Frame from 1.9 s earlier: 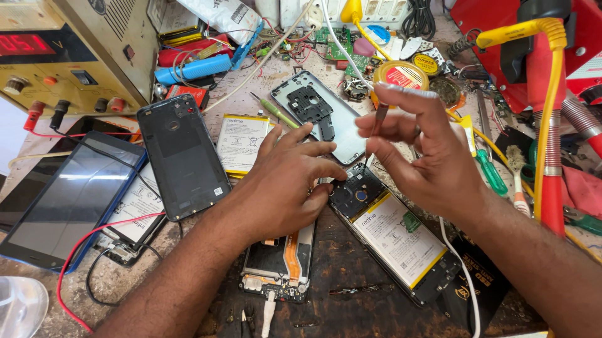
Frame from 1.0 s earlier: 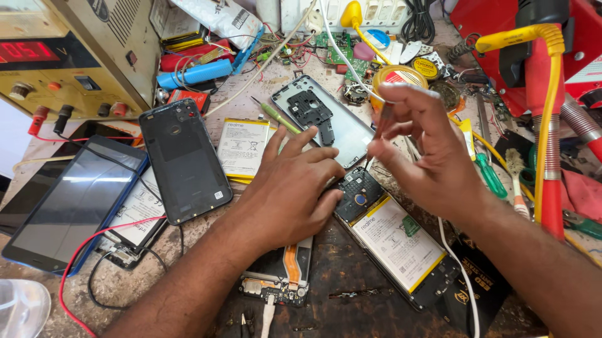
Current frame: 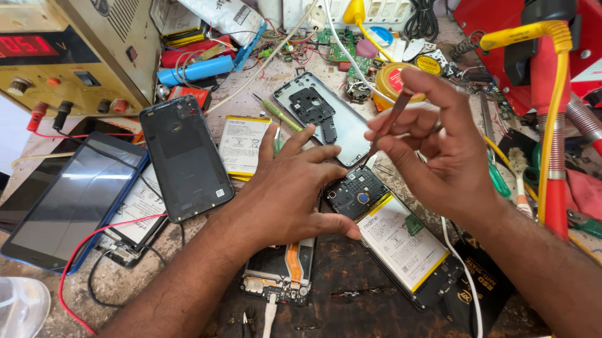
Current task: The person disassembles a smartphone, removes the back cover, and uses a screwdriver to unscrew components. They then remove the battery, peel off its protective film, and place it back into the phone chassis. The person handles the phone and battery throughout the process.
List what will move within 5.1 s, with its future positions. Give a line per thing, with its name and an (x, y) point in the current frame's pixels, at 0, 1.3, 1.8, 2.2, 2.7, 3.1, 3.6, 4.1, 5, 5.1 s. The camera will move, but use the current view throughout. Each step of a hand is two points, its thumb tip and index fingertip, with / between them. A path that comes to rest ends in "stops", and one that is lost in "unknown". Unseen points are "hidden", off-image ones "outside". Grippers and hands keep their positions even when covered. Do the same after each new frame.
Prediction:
small copper-orange screwdriver: (391, 117) (371, 142) (368, 142) (375, 137) (374, 138) (397, 122) (388, 128) (375, 152) (373, 169) (371, 167)
left hand: (356, 243)/(344, 174) (356, 223)/(346, 170) (355, 224)/(343, 172) (352, 218)/(332, 177) (352, 217)/(331, 183) (354, 218)/(332, 187) (354, 219)/(333, 191) (356, 222)/(331, 194) (321, 137)/(324, 131) (348, 174)/(337, 163)
right hand: (383, 148)/(402, 85) (367, 155)/(376, 105) (362, 168)/(372, 102) (366, 162)/(377, 94) (368, 165)/(378, 98) (394, 144)/(408, 67) (383, 157)/(391, 83) (381, 170)/(353, 143) (387, 184)/(372, 162) (391, 182)/(379, 158)

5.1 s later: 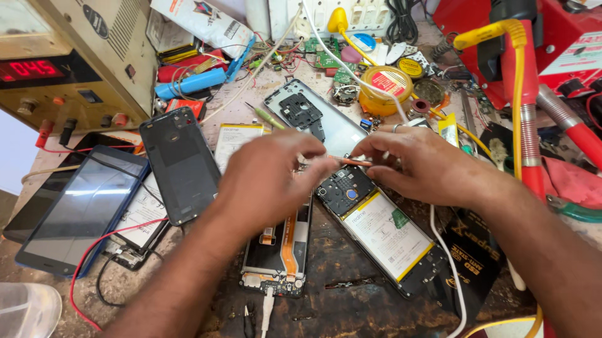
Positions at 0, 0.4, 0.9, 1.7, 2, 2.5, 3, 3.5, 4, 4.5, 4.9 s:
opened black smartphone chassis: (381, 230) (385, 226) (389, 230) (393, 225) (391, 226) (389, 226) (386, 218) (384, 221) (382, 224) (385, 227) (386, 232)
left hand: (329, 167)/(320, 158) (356, 218)/(341, 185) (360, 218)/(347, 187) (355, 209)/(347, 181) (354, 208)/(347, 176) (343, 203)/(349, 153) (344, 200)/(343, 137) (338, 202)/(338, 137) (345, 202)/(339, 137) (346, 200)/(352, 147) (345, 222)/(341, 145)
right hand: (371, 174)/(358, 153) (431, 240)/(430, 212) (483, 299)/(490, 270) (494, 262)/(498, 236) (494, 233)/(496, 207) (378, 185)/(367, 173) (373, 163)/(365, 147) (382, 190)/(371, 182) (381, 196)/(371, 185) (376, 199)/(374, 183) (379, 201)/(361, 186)

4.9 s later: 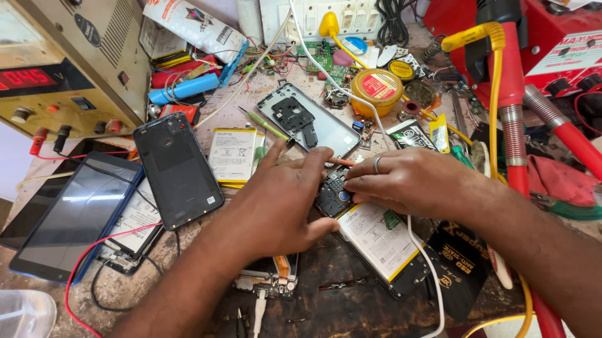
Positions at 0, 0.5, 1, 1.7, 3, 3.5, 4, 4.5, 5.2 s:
black plastic motherboard cover: (336, 191) (328, 192) (332, 196) (339, 188) (324, 122) (319, 133) (312, 136) stops
left hand: (334, 223)/(329, 148) (308, 212)/(322, 155) (327, 221)/(329, 164) (335, 220)/(332, 188) (273, 174)/(289, 154) (259, 193)/(279, 165) (237, 154)/(254, 145) (239, 158)/(256, 148) (287, 184)/(298, 177)
right hand: (368, 202)/(350, 188) (373, 198)/(348, 185) (374, 195)/(346, 182) (378, 193)/(349, 179) (341, 130)/(341, 114) (332, 138)/(333, 118) (280, 217)/(278, 211) (306, 135)/(313, 131) (348, 179)/(343, 168)

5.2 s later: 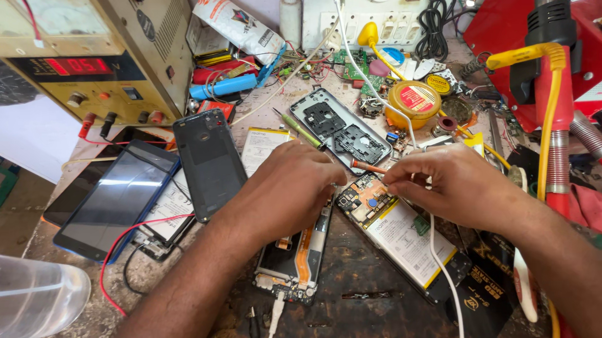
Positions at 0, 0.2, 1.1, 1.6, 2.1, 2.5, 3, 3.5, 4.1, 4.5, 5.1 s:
left hand: (329, 189)/(341, 184) (338, 189)/(347, 184) (361, 233)/(357, 201) (345, 216)/(338, 176) (338, 202)/(341, 198) (364, 259)/(354, 218) (377, 263)/(360, 214) (373, 262)/(352, 218) (377, 262)/(356, 218) (376, 261)/(383, 201) (376, 260)/(383, 202)
right hand: (389, 191)/(383, 179) (397, 187)/(398, 176) (396, 222)/(394, 200) (429, 256)/(437, 228) (418, 243)/(427, 221) (428, 232)/(430, 217) (417, 232)/(426, 209) (429, 221)/(437, 204) (435, 212)/(433, 197) (422, 227)/(431, 222) (429, 227)/(439, 227)

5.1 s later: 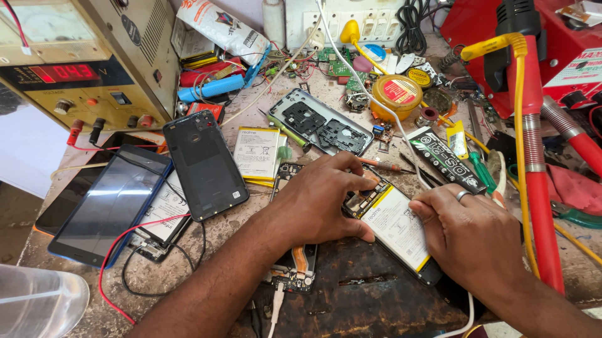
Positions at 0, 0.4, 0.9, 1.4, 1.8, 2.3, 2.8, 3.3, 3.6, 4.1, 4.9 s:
white phone battery with yellow edges: (398, 228) (398, 227) (400, 227) (408, 206) (438, 166) (321, 134) (353, 125) (346, 132) (331, 129) (349, 152) (373, 148)
opened black smartphone chassis: (392, 224) (393, 225) (395, 224) (404, 236) (397, 221) stops
left hand: (369, 242)/(372, 187) (367, 243)/(371, 185) (368, 242)/(372, 187) (372, 243)/(374, 191) (379, 189)/(363, 137) (317, 127)/(309, 96) (341, 147)/(347, 124) (299, 107)/(315, 91) (320, 130)/(320, 85) (332, 131)/(342, 124) (357, 147)/(366, 118)
right hand: (416, 208)/(425, 207) (414, 203)/(426, 203) (419, 200)/(434, 203) (441, 187)/(453, 188) (478, 144)/(473, 154) (346, 148)/(339, 126) (371, 130)/(364, 124) (379, 146)/(360, 143) (364, 146)/(346, 145) (354, 146)/(353, 115) (369, 132)/(370, 115)

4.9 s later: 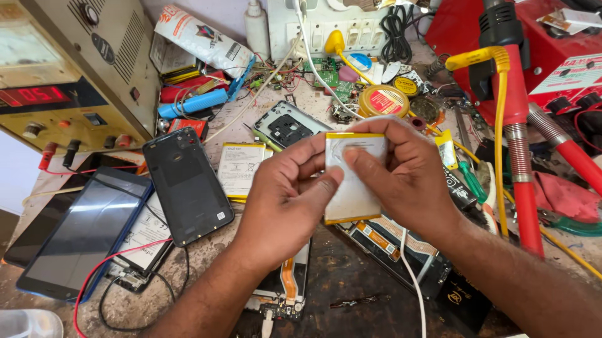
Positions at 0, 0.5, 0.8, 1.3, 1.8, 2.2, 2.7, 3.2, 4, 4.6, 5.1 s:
white phone battery with yellow edges: (355, 177) (348, 178) (350, 176) (340, 174) (324, 162) (318, 161) (321, 160) (329, 158) (340, 164) (331, 171) (325, 160)
left hand: (339, 173)/(348, 141) (328, 170)/(336, 139) (328, 166)/(334, 143) (303, 150)/(324, 149) (286, 148)/(311, 141) (280, 148)/(308, 141) (280, 150)/(305, 143) (286, 147)/(316, 126) (326, 184)/(336, 124) (260, 157)/(335, 128) (264, 140)/(320, 109)
right hand: (351, 156)/(352, 138) (360, 155)/(343, 131) (353, 165)/(345, 128) (342, 160)/(340, 146) (322, 165)/(328, 159) (319, 165)/(322, 158) (323, 160)/(323, 151) (350, 128)/(355, 131) (361, 127)/(361, 130) (319, 170)/(325, 160) (359, 131)/(360, 124)

